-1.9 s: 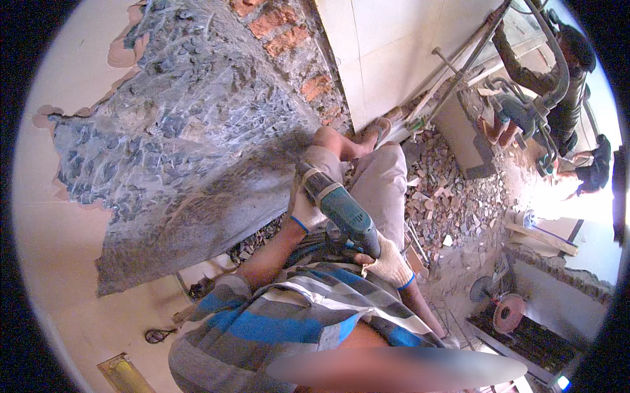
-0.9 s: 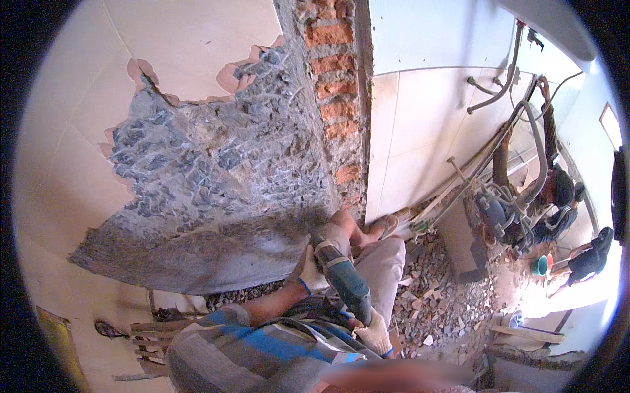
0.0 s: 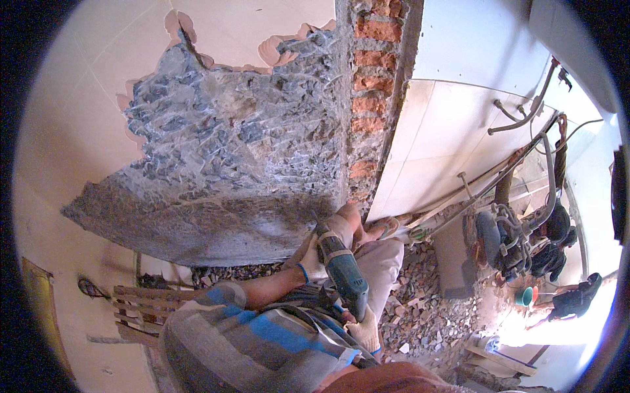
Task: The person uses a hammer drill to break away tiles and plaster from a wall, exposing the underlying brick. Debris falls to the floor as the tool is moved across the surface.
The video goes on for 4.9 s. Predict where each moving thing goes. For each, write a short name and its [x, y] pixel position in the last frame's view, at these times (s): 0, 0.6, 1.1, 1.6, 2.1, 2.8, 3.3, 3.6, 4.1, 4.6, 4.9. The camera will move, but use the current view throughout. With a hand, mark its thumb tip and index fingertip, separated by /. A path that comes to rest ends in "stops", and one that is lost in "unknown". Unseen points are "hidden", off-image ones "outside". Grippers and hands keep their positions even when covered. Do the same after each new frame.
teal and grey Makita hammer drill: [341, 263] [340, 262] [371, 253] [419, 219] [376, 145] [371, 101] [372, 92] [364, 92] [351, 87] [346, 82] [347, 80]
left hand: [315, 231]/[341, 238] [319, 232]/[343, 242] [330, 213]/[365, 219] [379, 119]/[447, 164] [339, 25]/[422, 57] [351, 10]/[409, 28] [362, 12]/[414, 28] [359, 6]/[409, 22] [356, 11]/[403, 27] [359, 12]/[397, 26] [362, 12]/[398, 27]
right hand: [344, 321]/[351, 302] [342, 319]/[349, 301] [385, 315]/[387, 306] [396, 295]/[385, 290] [364, 258]/[393, 214] [365, 212]/[394, 159] [369, 205]/[395, 153] [355, 198]/[386, 145] [346, 186]/[372, 138] [340, 176]/[368, 131] [341, 173]/[367, 130]

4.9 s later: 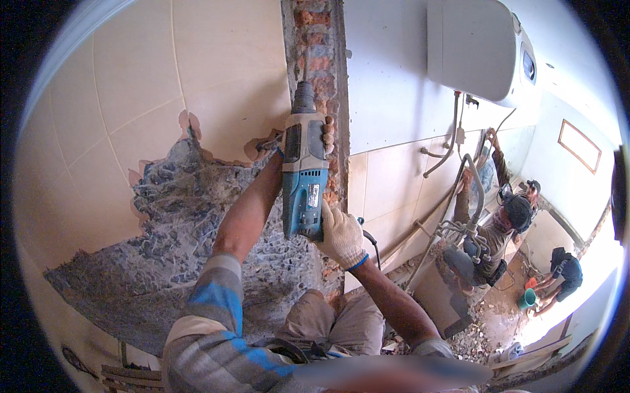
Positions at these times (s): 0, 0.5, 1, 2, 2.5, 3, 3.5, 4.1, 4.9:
teal and grey Makita hammer drill: [305, 165] [305, 165] [307, 164] [309, 163] [318, 161] [319, 162] [332, 150] [427, 91] [325, 162]
left hand: [309, 115]/[333, 121] [311, 114]/[333, 121] [312, 113]/[331, 120] [308, 111]/[325, 119] [306, 108]/[330, 115] [301, 103]/[328, 108] [312, 84]/[335, 88] [355, 62]/[372, 60] [314, 103]/[339, 106]
right hand: [312, 235]/[325, 198] [313, 233]/[325, 197] [314, 229]/[325, 193] [320, 228]/[326, 193] [326, 231]/[333, 196] [320, 249]/[332, 207] [335, 273]/[351, 215] [476, 178]/[464, 152] [335, 242]/[347, 198]

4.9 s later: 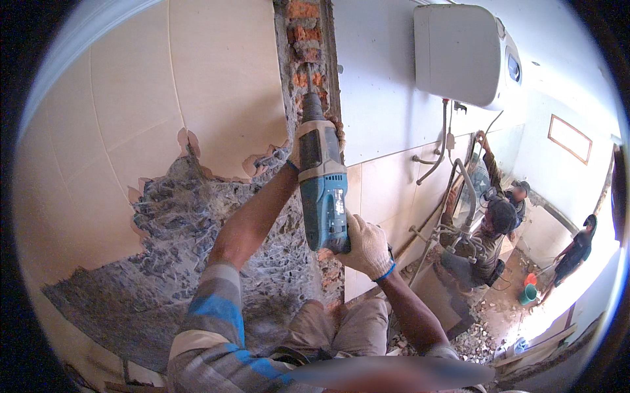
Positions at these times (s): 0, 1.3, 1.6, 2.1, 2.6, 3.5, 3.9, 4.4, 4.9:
teal and grey Makita hammer drill: [322, 175] [321, 193] [317, 201] [297, 202] [281, 200] [299, 203] [285, 202] [263, 195] [251, 186]
left hand: [308, 119]/[333, 121] [296, 152]/[319, 155] [286, 164]/[316, 165] [271, 149]/[295, 156] [257, 146]/[271, 155] [275, 150]/[292, 151] [261, 144]/[285, 152] [250, 132]/[274, 146] [242, 124]/[264, 142]
right hand: [335, 252]/[345, 209] [329, 254]/[340, 216] [334, 260]/[339, 225] [307, 281]/[317, 236] [284, 278]/[295, 238] [311, 279]/[318, 233] [294, 286]/[304, 239] [263, 283]/[275, 237] [243, 279]/[259, 236]

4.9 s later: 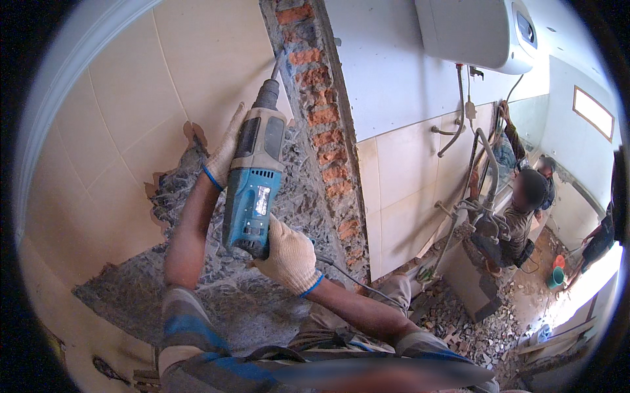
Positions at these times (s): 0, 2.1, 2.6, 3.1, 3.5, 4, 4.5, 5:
teal and grey Makita hammer drill: [255, 169] [326, 243] [337, 219] [329, 213] [331, 241] [330, 215] [338, 245] [335, 233]
left hand: [241, 109]/[268, 124] [293, 189]/[327, 194] [312, 164]/[343, 174] [310, 154]/[334, 166] [305, 189]/[334, 196] [303, 159]/[335, 168] [311, 192]/[343, 199] [309, 182]/[340, 191]
right hand: [253, 261]/[266, 217] [335, 309]/[347, 272] [338, 288]/[349, 255] [324, 287]/[338, 253] [339, 306]/[349, 271] [339, 283]/[348, 248] [345, 309]/[355, 275] [345, 297]/[355, 265]

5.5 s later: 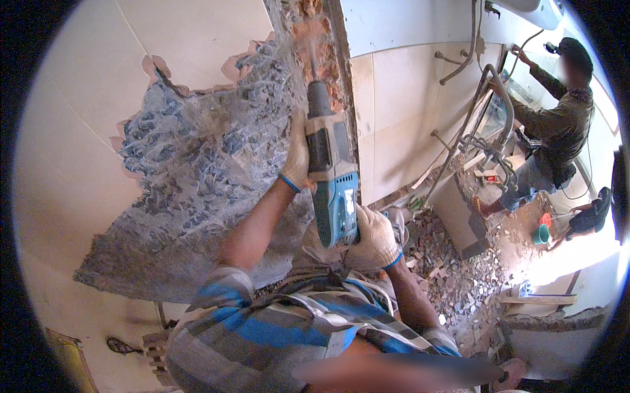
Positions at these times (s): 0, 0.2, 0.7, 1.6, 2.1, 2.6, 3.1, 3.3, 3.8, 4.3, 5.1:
teal and grey Makita hammer drill: [332, 170] [337, 204] [345, 212] [334, 147] [338, 168] [338, 232] [350, 214] [349, 229] [337, 223] [348, 190] [387, 97]
left hand: [297, 112]/[336, 123] [306, 146]/[342, 157] [317, 155]/[350, 166] [300, 80]/[337, 88] [309, 92]/[345, 108] [309, 180]/[343, 191] [326, 158]/[359, 175] [323, 175]/[358, 190] [288, 166]/[342, 170] [268, 143]/[327, 138] [269, 77]/[307, 53]
right hand: [339, 244]/[352, 201] [347, 270]/[356, 232] [350, 278]/[362, 238] [352, 227]/[360, 184] [341, 249]/[354, 211] [351, 294]/[358, 257] [349, 282]/[363, 252] [353, 293]/[363, 262] [359, 299]/[362, 268] [375, 288]/[385, 260] [507, 165]/[482, 141]

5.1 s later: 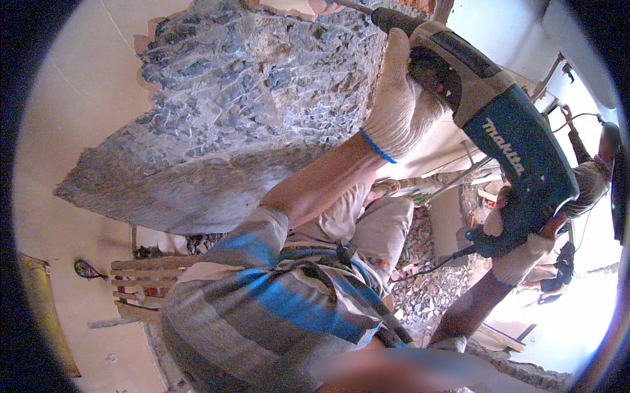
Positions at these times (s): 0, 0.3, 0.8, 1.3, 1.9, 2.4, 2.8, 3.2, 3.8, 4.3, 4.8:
teal and grey Makita hammer drill: [492, 113] [526, 101] [516, 66] [516, 51] [514, 38] [513, 35] [510, 34] [505, 56] [429, 148] [409, 158] [398, 141]
left hand: [388, 29]/[439, 29] [422, 17]/[460, 24] [442, 17]/[466, 20] [441, 7]/[468, 11] [450, 5]/[466, 9] [451, 2]/[464, 9] [452, 5]/[462, 11] [452, 19]/[470, 29] [396, 89]/[409, 92] [394, 117]/[386, 116] [388, 100]/[374, 101]
right hand: [550, 221]/[532, 185] [587, 170]/[541, 144] [596, 131]/[558, 113] [595, 112]/[558, 95] [585, 86]/[552, 79] [583, 81]/[548, 79] [578, 79]/[545, 79] [563, 99]/[535, 98] [468, 221]/[444, 196] [441, 213]/[407, 193] [428, 182]/[390, 170]

